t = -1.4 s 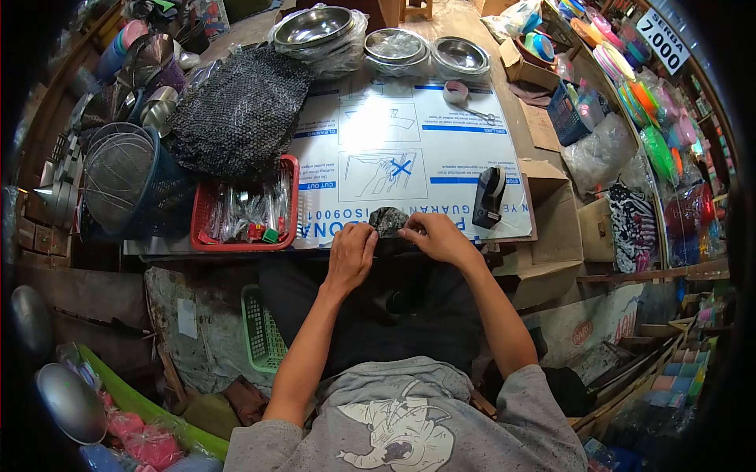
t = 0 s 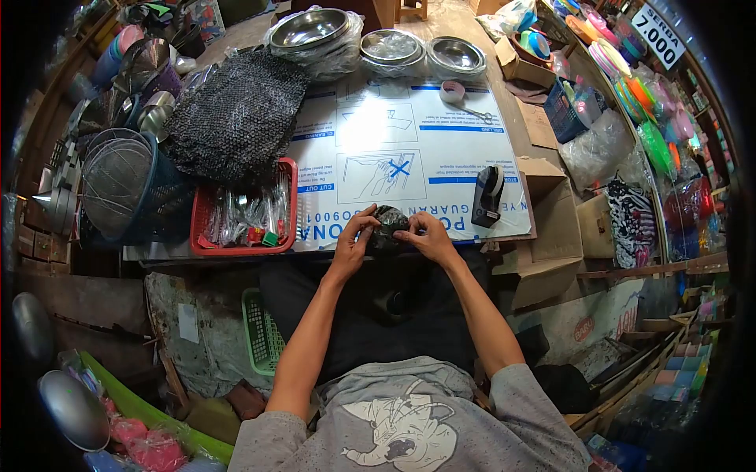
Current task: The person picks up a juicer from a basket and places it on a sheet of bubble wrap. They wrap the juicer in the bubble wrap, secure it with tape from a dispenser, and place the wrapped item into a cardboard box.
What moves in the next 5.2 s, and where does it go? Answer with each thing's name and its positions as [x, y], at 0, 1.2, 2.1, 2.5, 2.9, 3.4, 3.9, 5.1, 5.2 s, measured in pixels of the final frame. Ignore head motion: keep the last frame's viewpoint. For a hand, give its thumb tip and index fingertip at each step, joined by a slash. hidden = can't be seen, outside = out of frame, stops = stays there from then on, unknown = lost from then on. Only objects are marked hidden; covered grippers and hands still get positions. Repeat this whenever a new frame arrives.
juicer wrapped in black bubble wrap: [389, 229] [390, 238] [456, 273] [522, 271] [561, 265] [549, 222] [529, 205] stops
left hand: [374, 228]/[378, 221] [363, 247]/[348, 229] [442, 263]/[446, 241] [519, 259]/[516, 245] [551, 244]/[554, 238] [543, 237]/[543, 229] stops
right hand: [396, 237]/[413, 236] [393, 249]/[403, 216] [457, 297]/[465, 252] [522, 290]/[528, 261] [562, 274]/[561, 267] [554, 224]/[549, 228] [534, 200]/[529, 209] [530, 212]/[532, 215] [529, 218]/[528, 218]

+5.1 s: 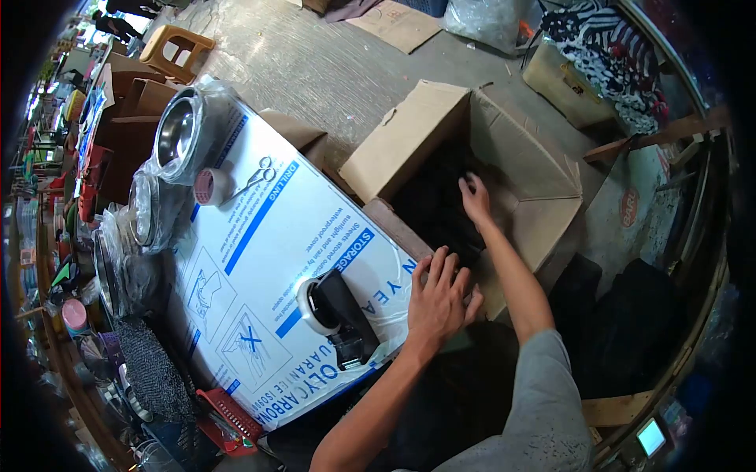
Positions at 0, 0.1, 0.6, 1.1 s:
left hand: [475, 289]/[463, 274] [476, 293]/[464, 274] [388, 416]/[388, 408] [273, 442]/[275, 435]
right hand: [459, 179]/[467, 172] [458, 204]/[460, 196] [444, 343]/[445, 338] [356, 428]/[364, 417]

